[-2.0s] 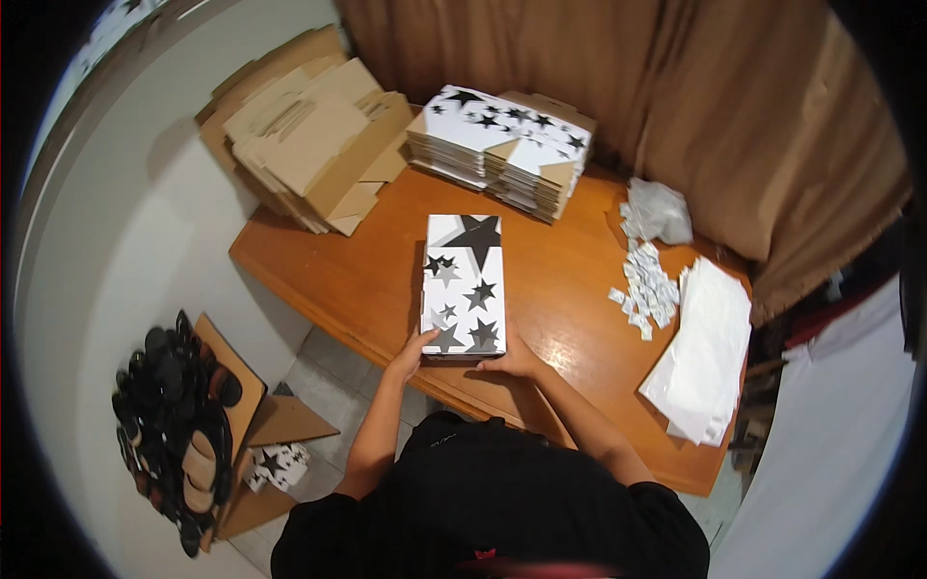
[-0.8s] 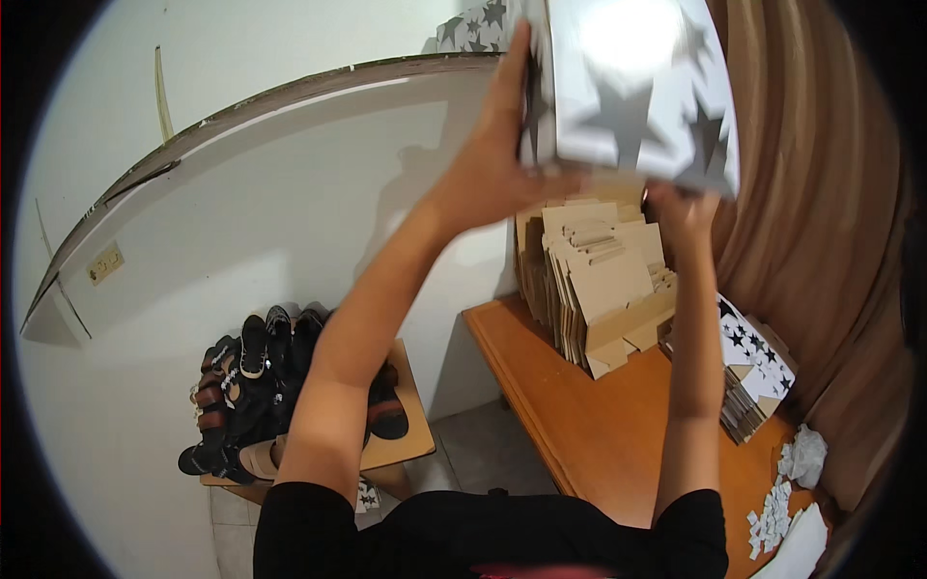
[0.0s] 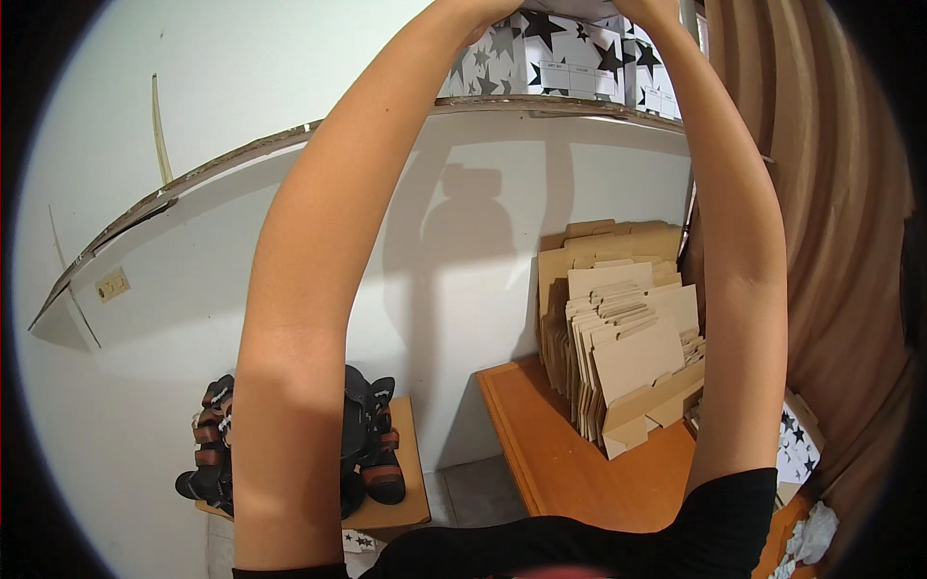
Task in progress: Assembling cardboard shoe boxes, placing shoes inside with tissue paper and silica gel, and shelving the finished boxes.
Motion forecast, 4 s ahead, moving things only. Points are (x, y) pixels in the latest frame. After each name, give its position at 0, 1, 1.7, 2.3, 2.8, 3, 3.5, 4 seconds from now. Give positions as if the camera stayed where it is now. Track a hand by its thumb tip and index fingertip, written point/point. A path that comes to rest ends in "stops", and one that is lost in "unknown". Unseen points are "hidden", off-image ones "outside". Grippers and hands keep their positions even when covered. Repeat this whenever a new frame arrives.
left hand: outside (545, 1)/(490, 1) (563, 39)/(536, 39) (553, 39)/(521, 39) (562, 39)/(521, 39) (554, 75)/(506, 66) (544, 83)/(500, 80) (546, 85)/(502, 70)
right hand: outside outside (662, 52)/(692, 80) (659, 51)/(698, 82) (655, 49)/(702, 80) (654, 57)/(704, 84) (650, 67)/(699, 90) (652, 71)/(698, 84)

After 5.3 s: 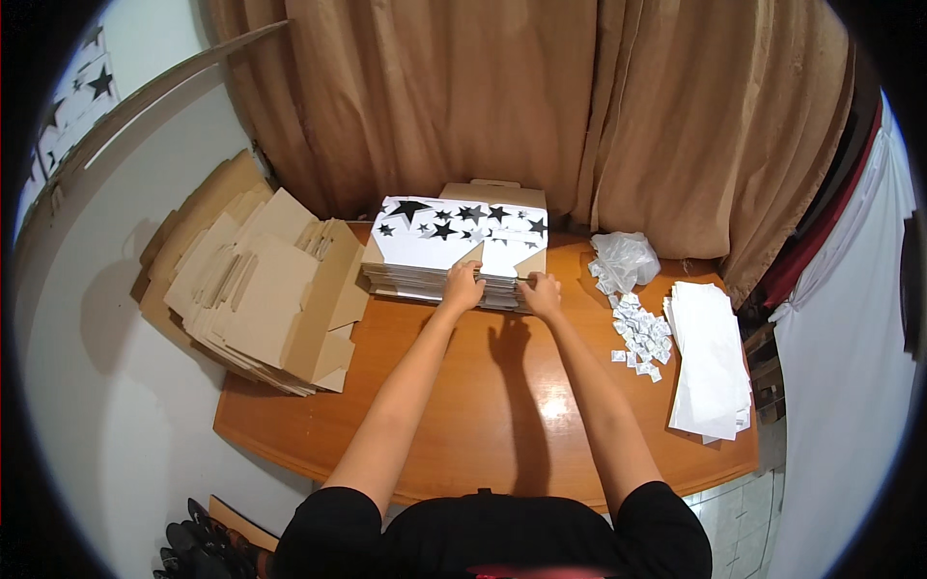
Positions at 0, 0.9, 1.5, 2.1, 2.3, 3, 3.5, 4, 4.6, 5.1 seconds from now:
white star-patterned folding shoe box: (461, 236) (477, 196) (557, 254) (503, 407) (495, 438) (488, 444) (498, 434) (515, 429) stops
left hand: (485, 282)/(481, 266) (519, 244)/(518, 219) (537, 235)/(539, 199) (401, 382)/(395, 396) (394, 409)/(382, 425) (384, 418)/(386, 412) (446, 431)/(419, 411) (463, 463)/(448, 439) (442, 444)/(437, 402) (434, 430)/(443, 392)
right hand: (517, 286)/(532, 278) (522, 273)/(549, 262) (545, 310)/(577, 302) (602, 366)/(604, 361) (574, 385)/(580, 374) (579, 402)/(583, 391) (560, 434)/(581, 404) (579, 404)/(589, 390) (585, 402)/(602, 363) (589, 424)/(587, 398)

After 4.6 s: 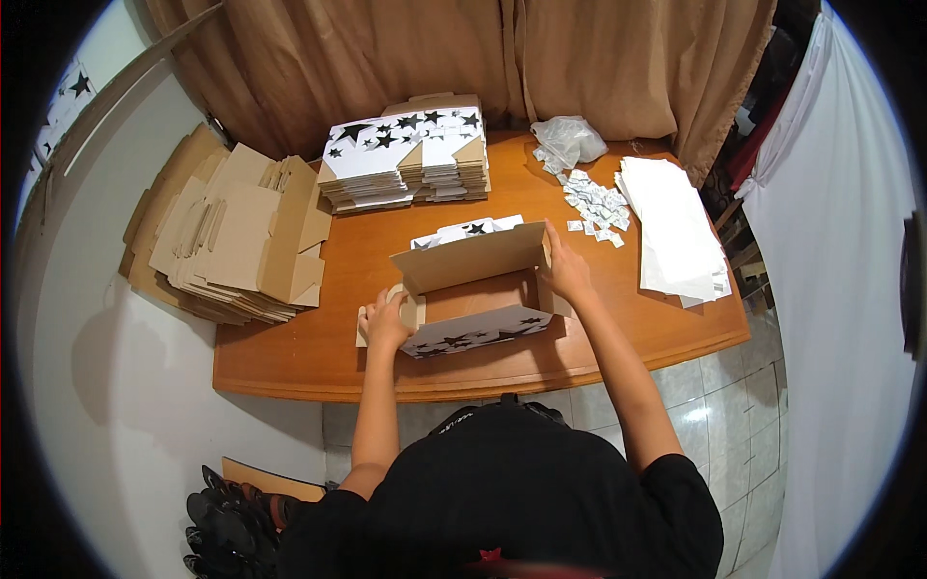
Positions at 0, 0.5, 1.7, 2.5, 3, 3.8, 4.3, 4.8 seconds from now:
left hand: (413, 335)/(402, 295) (404, 324)/(404, 282) (457, 372)/(463, 306) (459, 369)/(457, 312) (409, 316)/(390, 298) (451, 349)/(450, 323) (438, 298)/(411, 281) (444, 306)/(416, 283)
right hand: (544, 270)/(551, 227) (552, 290)/(543, 263) (565, 283)/(554, 282) (511, 306)/(538, 255) (503, 295)/(519, 246) (505, 293)/(522, 247) (508, 280)/(523, 248) (508, 295)/(519, 250)

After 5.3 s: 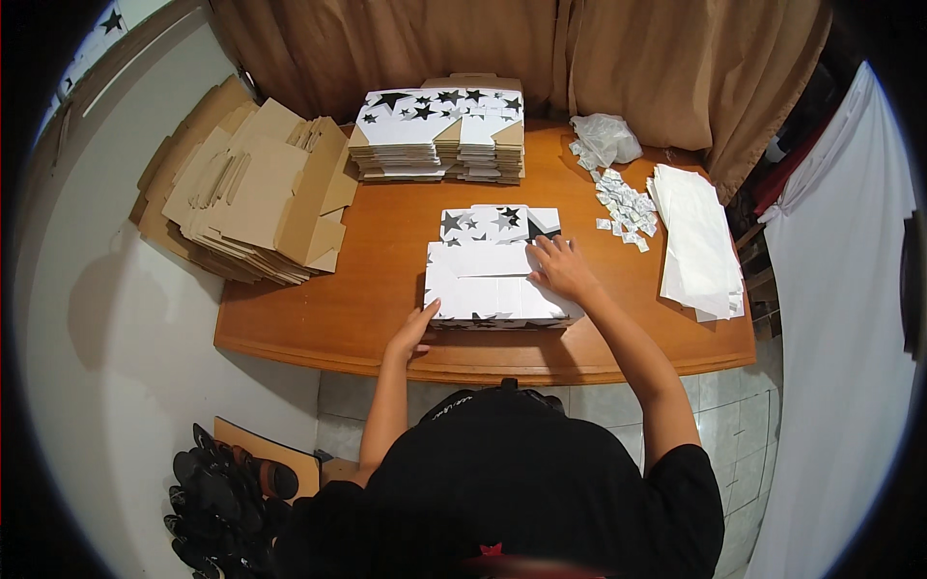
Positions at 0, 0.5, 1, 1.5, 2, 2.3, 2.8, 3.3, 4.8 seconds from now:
white star-patterned folding shoe box: (497, 278) (465, 244) (471, 241) (504, 271) (511, 263) (510, 261) (507, 270) (510, 257) (462, 248)
white tissue paper sheet: (697, 239) (697, 239) (697, 239) (697, 239) (697, 239) (697, 239) (697, 239) (697, 239) (616, 238)
left hand: (442, 304)/(428, 305) (420, 264)/(384, 250) (512, 327)/(516, 298) (433, 304)/(418, 279) (444, 301)/(440, 288) (447, 296)/(443, 287) (444, 288)/(443, 277) (514, 285)/(509, 263) (604, 238)/(604, 228)
right hand: (535, 276)/(531, 245) (519, 258)/(525, 228) (540, 262)/(545, 262) (571, 286)/(572, 283) (549, 281)/(574, 260) (548, 268)/(571, 238) (550, 269)/(566, 238) (615, 267)/(630, 248) (649, 295)/(660, 283)

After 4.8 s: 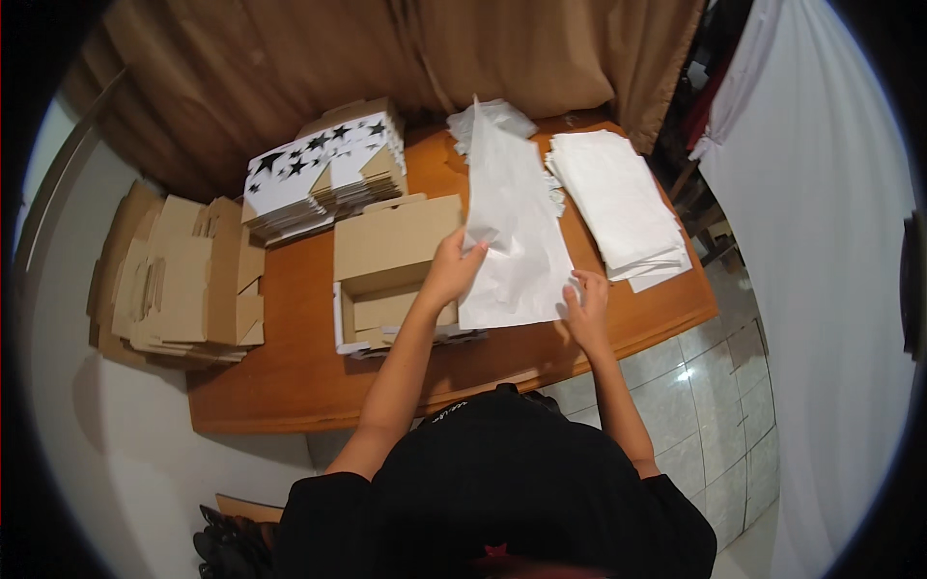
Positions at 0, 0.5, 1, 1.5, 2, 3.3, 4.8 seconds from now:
white tissue paper sheet: (510, 239) (407, 280) (410, 286) (412, 269) stops
left hand: (484, 249)/(485, 236) (375, 308)/(363, 289) (423, 336)/(421, 318) (437, 335)/(439, 319) (412, 308)/(438, 316) (426, 316)/(431, 326) (351, 274)/(342, 272)
right hand: (556, 292)/(569, 274) (470, 292)/(482, 271) (418, 272)/(412, 249) (418, 274)/(416, 246) (421, 275)/(410, 246) (441, 269)/(445, 242) (468, 245)/(479, 241)

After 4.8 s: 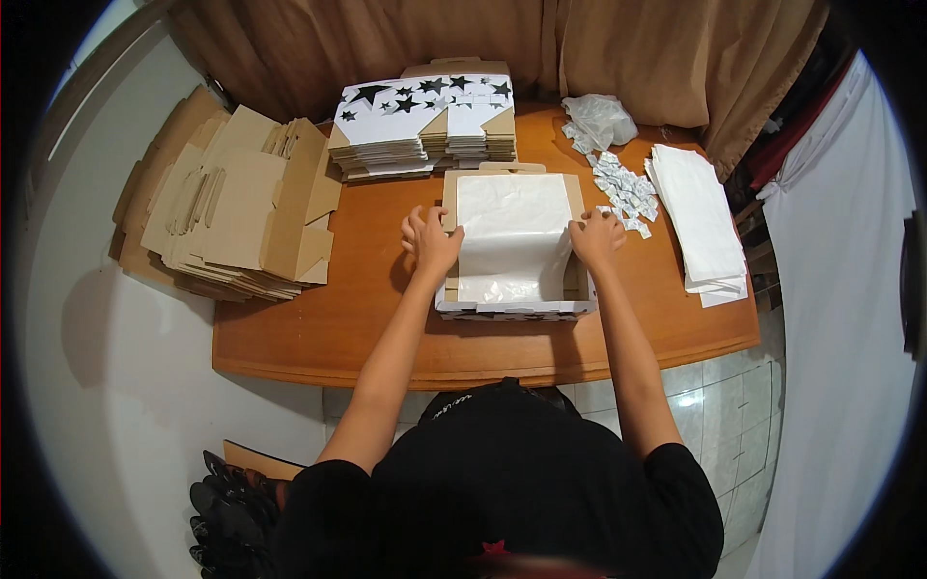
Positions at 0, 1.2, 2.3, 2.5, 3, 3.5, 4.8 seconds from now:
black sandal with patterned strap: hidden hidden (228, 570) (228, 570) (223, 569) (223, 572) outside
black sandal with patterned strap: hidden hidden (225, 553) (225, 553) (217, 548) (210, 537) (211, 529)
left hand: (452, 228)/(441, 224) (485, 284)/(483, 270) outside outside (251, 557)/(239, 565) (239, 573)/outside outside
right hand: (575, 226)/(584, 225) (506, 307)/(500, 283) (349, 575)/(344, 576) (310, 572)/(302, 573) (247, 554)/(225, 539) (220, 542)/(219, 527) (274, 545)/(240, 522)

